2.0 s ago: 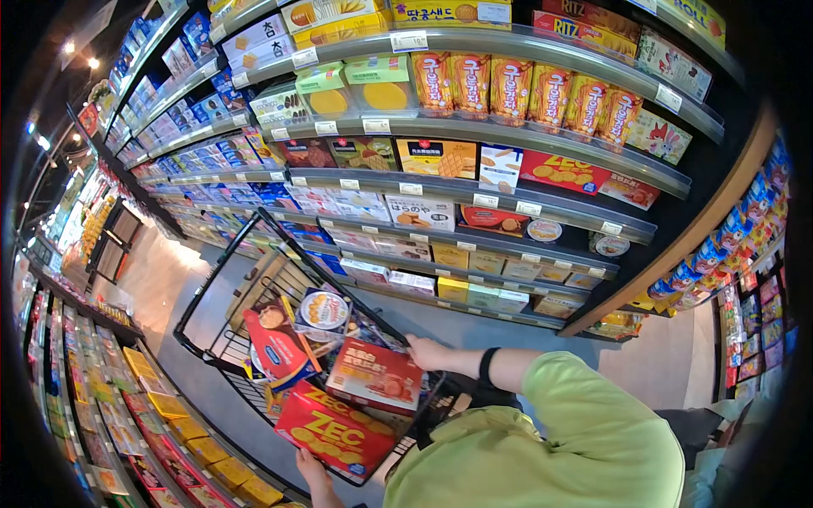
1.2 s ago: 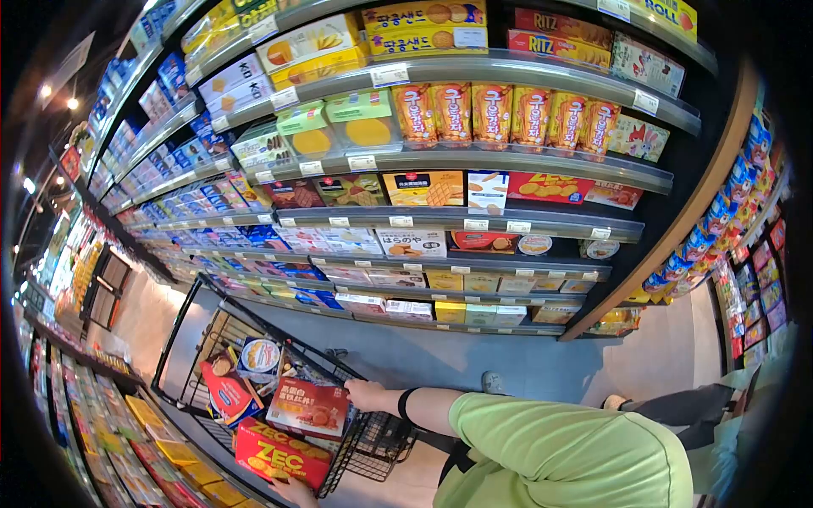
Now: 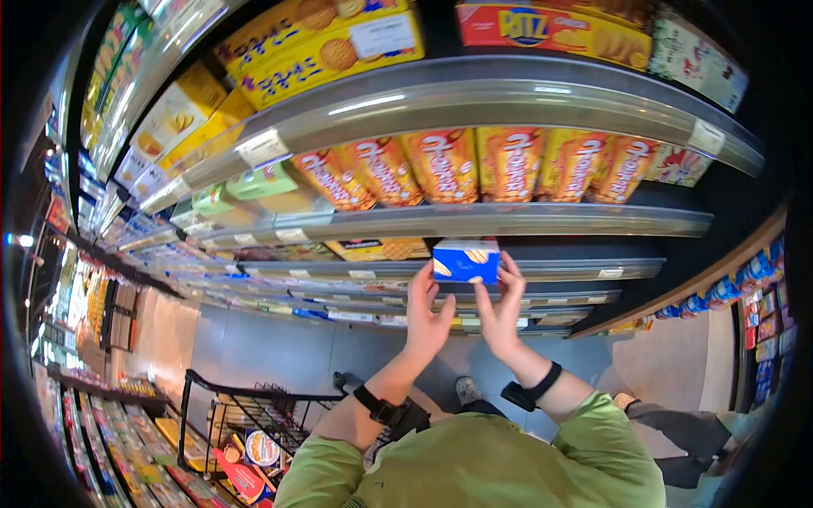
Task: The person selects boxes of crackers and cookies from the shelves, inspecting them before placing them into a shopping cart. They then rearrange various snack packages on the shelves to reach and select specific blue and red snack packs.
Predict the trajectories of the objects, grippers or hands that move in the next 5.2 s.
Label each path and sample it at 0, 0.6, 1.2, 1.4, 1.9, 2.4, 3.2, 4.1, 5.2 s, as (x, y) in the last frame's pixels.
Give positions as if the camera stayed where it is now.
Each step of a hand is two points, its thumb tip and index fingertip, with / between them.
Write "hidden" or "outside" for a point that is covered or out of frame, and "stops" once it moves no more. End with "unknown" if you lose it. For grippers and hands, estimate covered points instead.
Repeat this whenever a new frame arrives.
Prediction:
black wire shopping cart: (273, 447) (273, 447) (273, 447) (273, 447) (273, 447) (273, 447) (273, 447) (273, 447) (249, 470)
blue and white biscuit box: (466, 260) (288, 421) (258, 486) stops
yellow and brown waffle cookie box: (377, 249) (377, 249) (377, 249) (377, 249) (377, 249) (383, 243) (385, 312) (313, 483) (205, 351)
left hand: (452, 298)/(429, 264) (299, 463)/(262, 447) (268, 503)/(247, 500) (265, 503)/(244, 500) (297, 460)/(290, 429) (354, 280)/(327, 257) (327, 341)/(306, 326) outside outside
right hand: (478, 285)/(497, 270) (299, 427)/(281, 402) (265, 487)/(251, 475) (265, 485)/(252, 472) (346, 413)/(346, 400) (408, 248)/(430, 226) (410, 331)/(416, 301) (279, 494)/(271, 474) (311, 483)/(292, 456)

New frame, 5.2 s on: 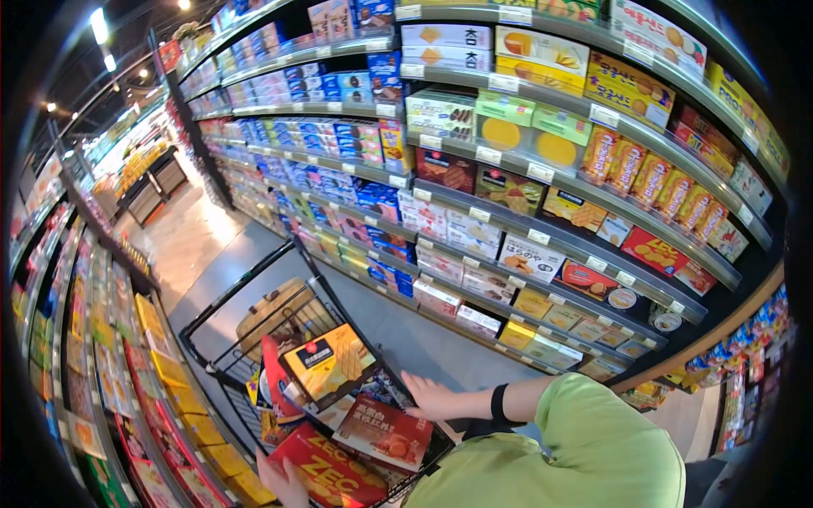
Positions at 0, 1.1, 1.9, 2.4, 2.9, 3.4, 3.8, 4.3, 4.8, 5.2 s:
black wire shopping cart: (318, 375) (315, 332) (304, 281) (315, 272) (306, 258) stops
green and brown waffle cookie box: (508, 190) (508, 190) (508, 190) (508, 190) (508, 190) (508, 190) (507, 189) (507, 186) (495, 201) (422, 215)
left hand: (285, 460)/(256, 448) (288, 407)/(267, 405) (330, 368)/(313, 342) (296, 340)/(292, 334) (411, 225)/(424, 209) (481, 193)/(471, 169) (484, 195)/(471, 170) (476, 194)/(468, 165) (457, 188)/(465, 171) (393, 208)/(388, 193)
right hand: (409, 411)/(405, 371) (408, 384)/(401, 364) (378, 333)/(357, 311) (405, 295)/(399, 288) (473, 267)/(478, 262) (533, 206)/(553, 198) (530, 204)/(548, 195) (533, 208)/(547, 198) (540, 196)/(537, 203) (468, 198)/(467, 211)

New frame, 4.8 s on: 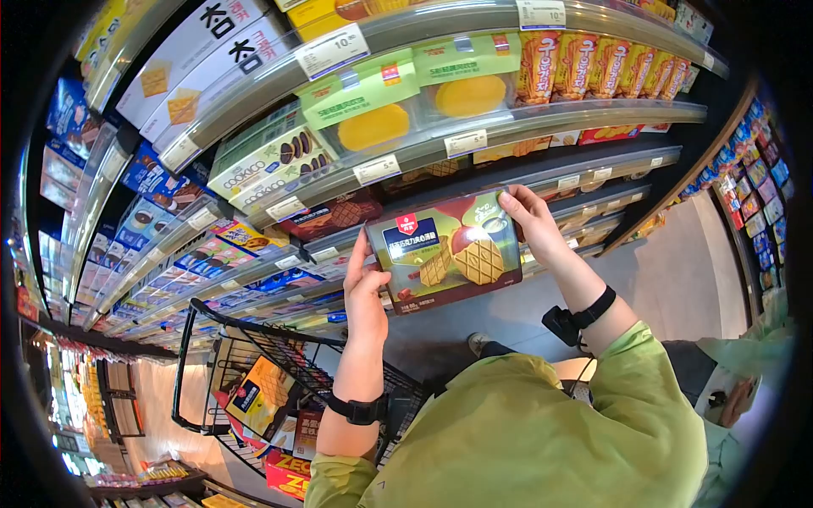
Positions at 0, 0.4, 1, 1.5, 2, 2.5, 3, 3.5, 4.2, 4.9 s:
green and brown waffle cookie box: (447, 250) (369, 339) (301, 454) (305, 445) (294, 454) hidden hidden hidden hidden hidden
left hand: (384, 276)/(366, 228) (331, 361)/(303, 333) (301, 472)/(271, 468) (300, 447)/(265, 436) (274, 334)/(243, 298) (253, 200)/(229, 157) (258, 195)/(232, 160) (278, 49)/(242, 13) (303, 7)/outside (324, 27)/outside
right hand: (501, 193)/(496, 198) (403, 265)/(408, 268) (317, 422)/(308, 406) (369, 380)/(367, 369) (413, 282)/(410, 271) (305, 203)/(277, 165) (383, 149)/(364, 99) (423, 22)/outside outside outside

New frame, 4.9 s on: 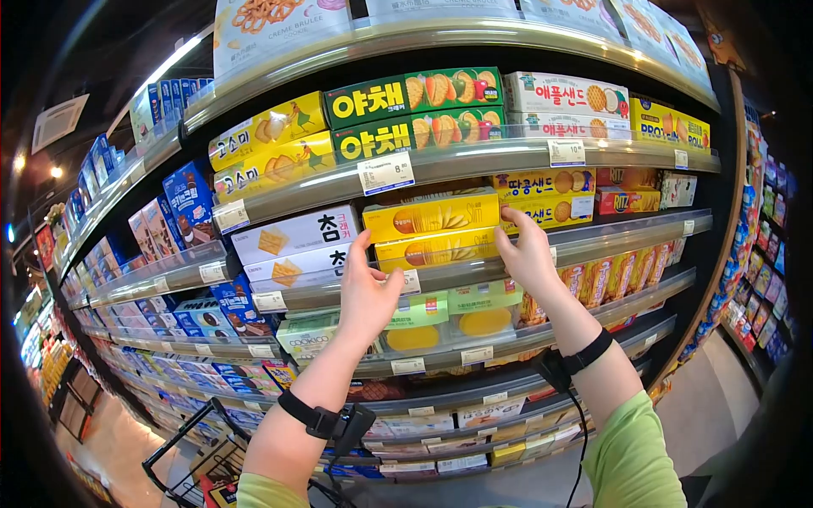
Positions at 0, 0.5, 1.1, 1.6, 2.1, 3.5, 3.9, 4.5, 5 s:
white and yellow Slim cracker box: (431, 215) (434, 214) (434, 214) (431, 200) (435, 209) (434, 210) (475, 207) (562, 209) (568, 206)
left hand: (398, 274)/(368, 234) (395, 312)/(370, 264) (375, 259)/(349, 224) (361, 219)/(354, 226) (372, 242)/(369, 239) (373, 243)/(366, 234) (413, 245)/(409, 229) (514, 254)/(510, 233) (387, 233)/(371, 253)
right hand: (499, 231)/(507, 210) (509, 271)/(520, 239) (505, 228)/(515, 208) (489, 198)/(499, 193) (493, 219)/(503, 215) (489, 213)/(500, 206) (529, 203)/(536, 206) (608, 207)/(611, 208) (498, 207)/(512, 221)

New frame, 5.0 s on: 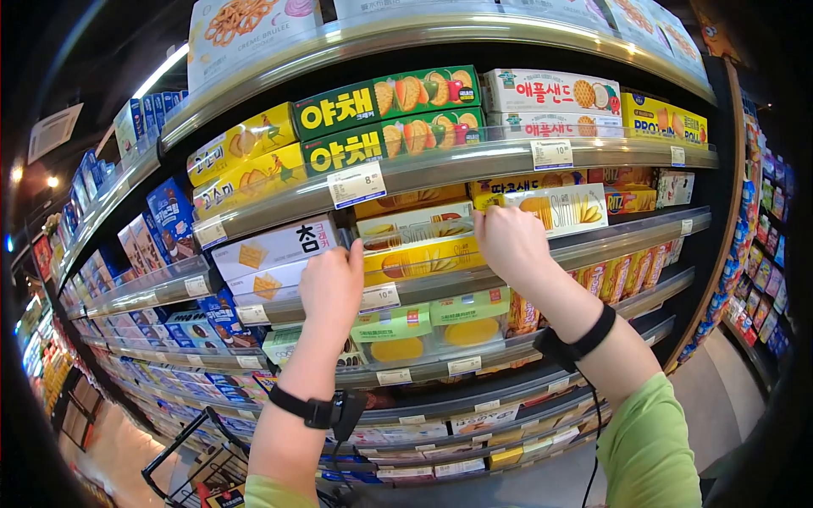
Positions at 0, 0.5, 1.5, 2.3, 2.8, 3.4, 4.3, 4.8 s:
white and yellow Slim cracker box: (419, 258) (407, 238) (401, 229) (413, 243) (408, 236) (402, 238) (319, 267) (332, 271)
left hand: (361, 246)/(347, 266) (354, 266)/(341, 265) (346, 253)/(341, 250) (350, 272)/(340, 255) (347, 247)/(327, 227) (367, 288)/(340, 255) (326, 295)/(327, 271) (335, 301)/(329, 279)
right hand: (477, 216)/(494, 230) (473, 245)/(488, 231) (472, 229)/(482, 213) (474, 248)/(485, 232) (476, 210)/(484, 202) (444, 246)/(453, 204) (414, 261)/(415, 211) (422, 260)/(421, 213)

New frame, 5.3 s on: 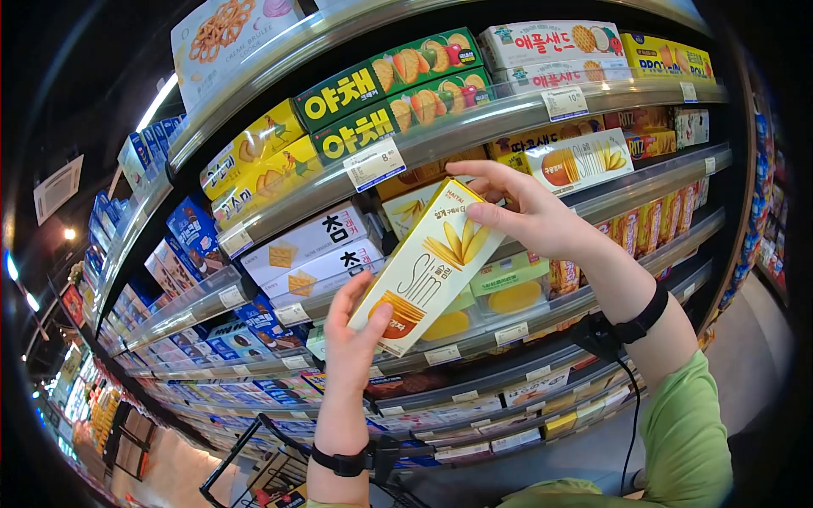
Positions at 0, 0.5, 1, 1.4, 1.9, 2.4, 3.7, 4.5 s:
white and yellow Slim cracker box: (577, 163) (577, 163) (577, 163) (577, 163) (577, 163) (581, 161) (527, 155) (420, 184)
white and yellow Slim cracker box: (428, 265) (426, 270) (468, 321) (404, 254) (433, 222) (441, 223) stops
left hand: (389, 307)/(366, 274) (386, 319)/(397, 322) (470, 349)/(447, 297) (383, 298)/(333, 261) (403, 297)/(385, 267) (429, 281)/(421, 249) (456, 217)/(441, 176) (398, 253)/(358, 225)
right hand: (468, 214)/(449, 171) (492, 228)/(482, 228) (468, 319)/(441, 214) (476, 250)/(440, 215) (464, 214)/(441, 190) (583, 168)/(586, 151) (577, 146)/(586, 141) (488, 170)/(498, 150)

